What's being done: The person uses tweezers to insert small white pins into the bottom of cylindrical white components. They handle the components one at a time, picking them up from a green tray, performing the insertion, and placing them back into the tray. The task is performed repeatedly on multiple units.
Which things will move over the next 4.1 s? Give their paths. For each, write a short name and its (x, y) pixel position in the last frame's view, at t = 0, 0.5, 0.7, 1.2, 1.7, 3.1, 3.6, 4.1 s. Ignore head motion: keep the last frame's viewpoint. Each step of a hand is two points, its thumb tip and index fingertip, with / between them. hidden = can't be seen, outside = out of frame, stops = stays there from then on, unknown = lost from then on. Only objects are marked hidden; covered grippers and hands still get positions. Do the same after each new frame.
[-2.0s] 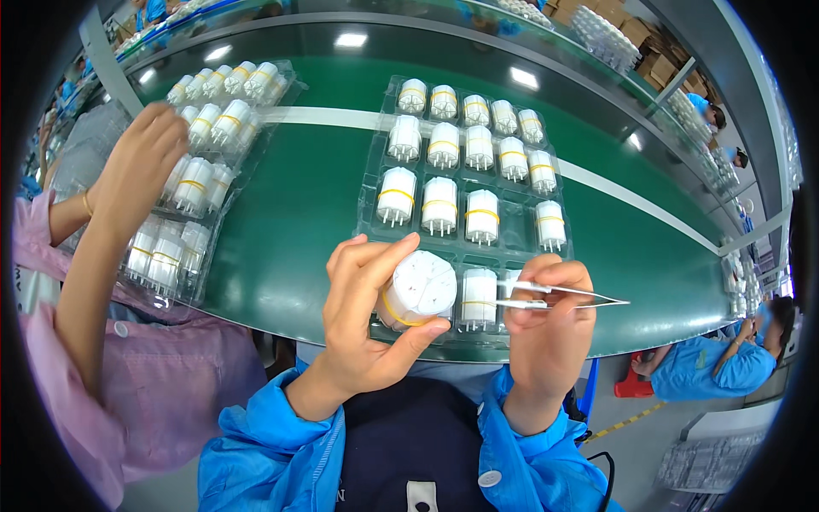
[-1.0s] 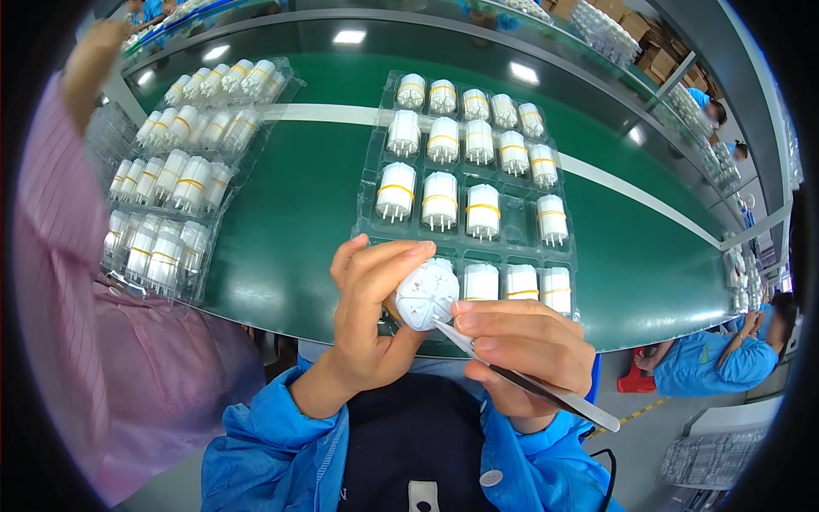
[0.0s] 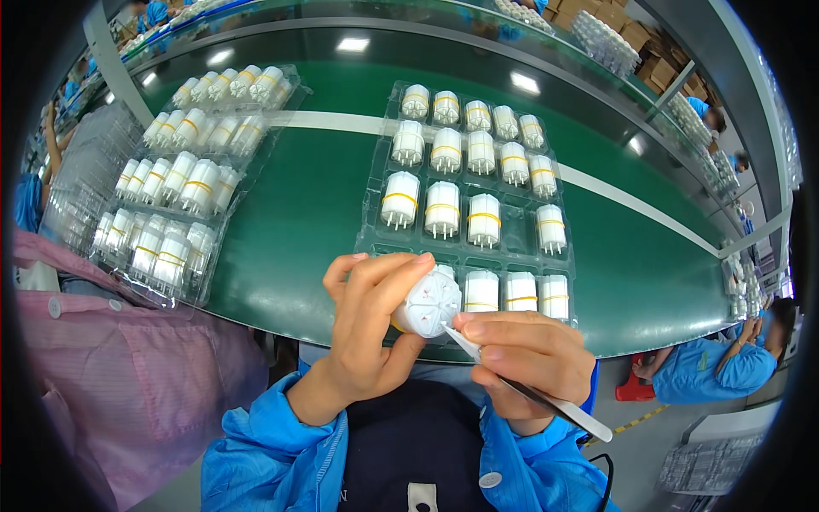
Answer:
metal tweezers with white tips: (525, 388) (517, 397) (521, 382) (516, 383) (524, 369) (538, 321) (537, 323) (533, 312)
left hand: (417, 325)/(425, 262) (435, 330)/(423, 264) (438, 325)/(411, 260) (423, 321)/(412, 254) (434, 323)/(414, 257) (445, 356)/(438, 275) (446, 354)/(439, 272) (444, 344)/(436, 269)
right hand: (456, 373)/(484, 351) (454, 384)/(487, 364) (452, 376)/(487, 349) (452, 373)/(478, 343) (461, 364)/(487, 338) (491, 342)/(499, 312) (486, 344)/(495, 320) (494, 327)/(492, 309)

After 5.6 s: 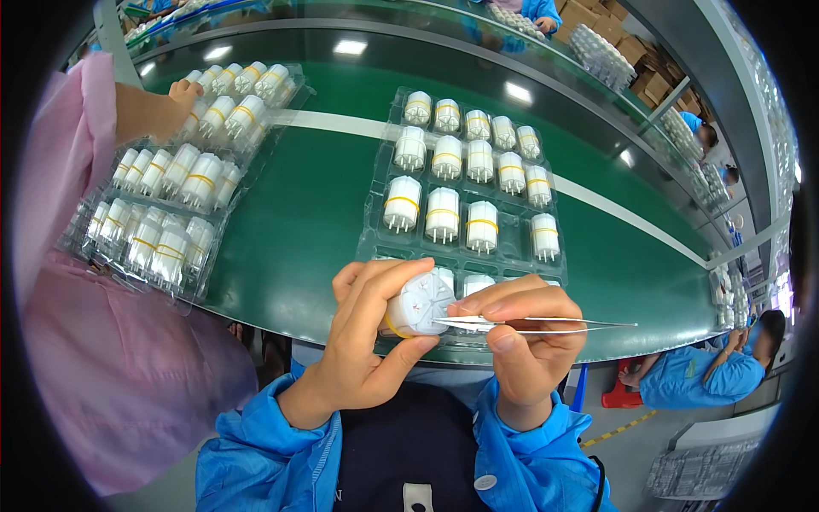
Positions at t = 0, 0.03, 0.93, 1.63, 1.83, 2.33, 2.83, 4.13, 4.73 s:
metal tweezers with white tips: (534, 325) (533, 325) (534, 328) (563, 308) (571, 295) (561, 301) (589, 286) (583, 295) (584, 306)
white cylindrical component with yellow band: (420, 306) (420, 306) (418, 306) (410, 299) (402, 292) (381, 277) hidden (190, 121) (190, 121)
white cylindrical component with pale band: hidden hidden hidden hidden hidden hidden (412, 303) (412, 303) (394, 313)
left hand: (436, 340)/(424, 263) (435, 339)/(424, 264) (430, 336)/(427, 263) (422, 325)/(413, 252) (423, 330)/(406, 248) (401, 305)/(365, 214) (216, 149)/(189, 121) (413, 249)/(388, 178) (405, 351)/(404, 275)
right hand: (482, 333)/(492, 310) (482, 333)/(491, 310) (468, 331)/(478, 312) (501, 330)/(507, 296) (545, 314)/(547, 273) (532, 313)/(532, 278) (576, 286)/(567, 264) (574, 294)/(565, 276) (566, 310)/(561, 285)

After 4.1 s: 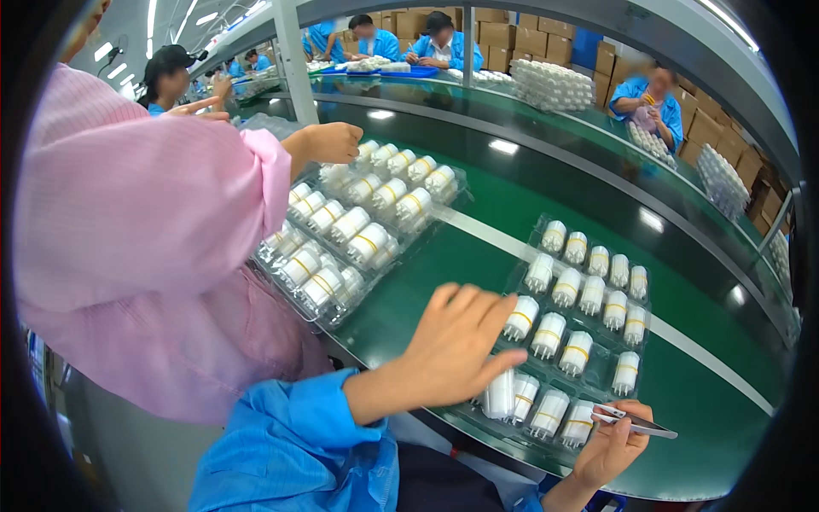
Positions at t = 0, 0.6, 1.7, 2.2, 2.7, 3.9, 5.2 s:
metal tweezers with white tips: (633, 422) (627, 429) (559, 444) (564, 435) (564, 432) (570, 417) (563, 418)
white cylindrical component with pale band: (499, 393) (481, 395) (490, 410) (486, 410) hidden (484, 399) (483, 389)
left hand: (515, 351)/(514, 293) (476, 427)/(500, 369) (495, 437)/(508, 389) (469, 419)/(510, 393) unknown
right hand: (625, 419)/(626, 404) (611, 428)/(617, 409) (512, 446)/(532, 425) (514, 433)/(533, 412) (517, 424)/(532, 406) (519, 411)/(529, 395) (522, 411)/(528, 400)

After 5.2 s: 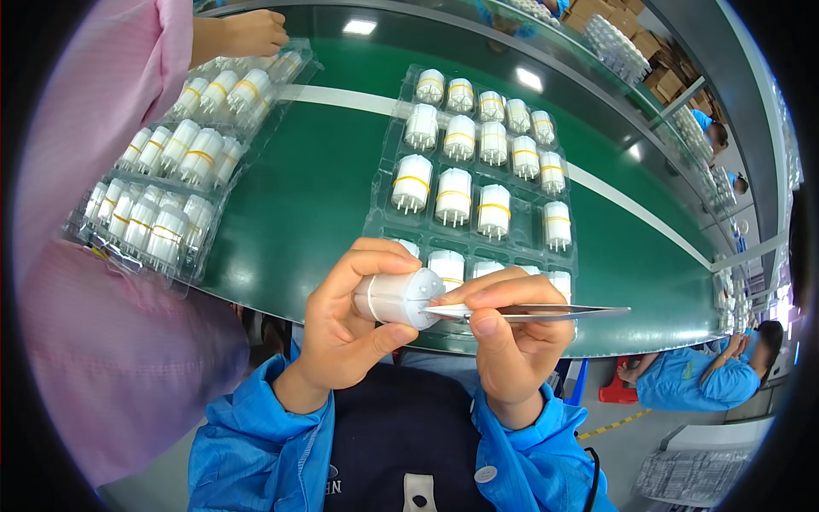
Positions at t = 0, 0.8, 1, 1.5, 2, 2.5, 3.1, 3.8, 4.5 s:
metal tweezers with white tips: (527, 312) (542, 323) (531, 339) (530, 331) (531, 333) (532, 322) (548, 320) (529, 317) (527, 310)
white cylindrical component with pale band: (401, 298) (404, 317) (406, 333) (402, 336) (400, 338) (399, 331) (403, 306) (397, 307) (395, 303)
left hand: (417, 338)/(410, 265) (387, 328)/(421, 285) (371, 310)/(429, 301) (369, 299)/(430, 312) (370, 305)/(430, 312) (372, 306)/(426, 304) (386, 319)/(418, 273) (384, 323)/(410, 271) (386, 315)/(407, 268)
right hand: (467, 316)/(470, 299) (474, 340)/(484, 309) (453, 353)/(464, 323) (455, 343)/(463, 317) (457, 343)/(466, 317) (455, 327)/(464, 309) (487, 332)/(493, 301) (460, 328)/(468, 302) (452, 318)/(457, 301)

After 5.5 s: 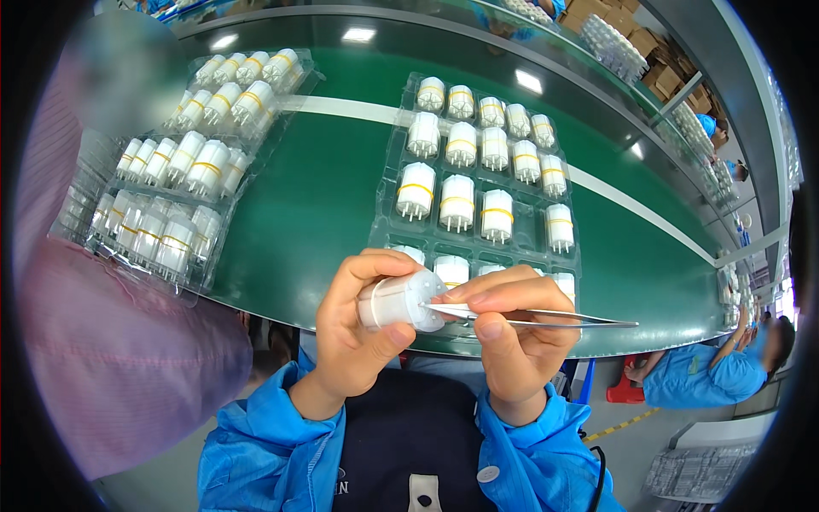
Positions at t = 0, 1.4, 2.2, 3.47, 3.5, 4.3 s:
metal tweezers with white tips: (531, 317) (552, 306) (649, 285) (632, 284) stops
white cylindrical component with pale band: (403, 302) hidden (507, 187) (572, 249) stops
right hand: (469, 321)/(472, 299) (517, 314)/(512, 289) (646, 274)/(640, 258) (623, 269)/(618, 261) stops

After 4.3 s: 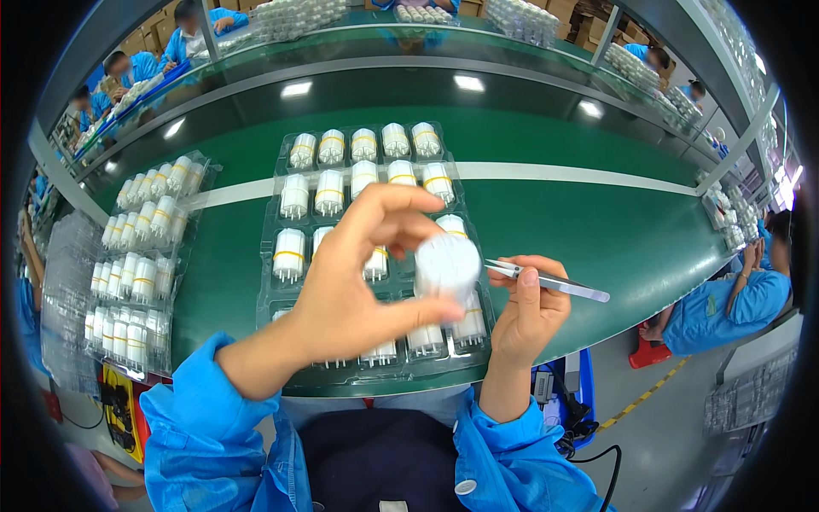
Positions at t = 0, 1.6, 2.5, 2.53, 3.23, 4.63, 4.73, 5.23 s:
metal tweezers with white tips: (548, 280) (380, 394) (334, 374) (334, 373) (341, 377) (355, 367) (355, 364) (347, 373)
white cylindrical component with pale band: (447, 269) (395, 243) stops
white cylindrical component with yellow band: (452, 228) (283, 365) (275, 367) (275, 367) (282, 363) (284, 374) (286, 374) (287, 366)
left hand: (453, 302)/(434, 208) (320, 387)/(278, 337) (308, 368)/(263, 351) (308, 368)/(263, 351) (313, 367)/(271, 347) (318, 383)/(279, 352) (318, 383)/(280, 352) (314, 373)/(279, 346)
right hand: (527, 269)/(522, 258) (340, 398)/(343, 364) (302, 380)/(299, 361) (303, 380)/(299, 361) (301, 374)/(293, 361) (316, 368)/(315, 355) (316, 366)/(314, 354) (295, 360)/(287, 347)

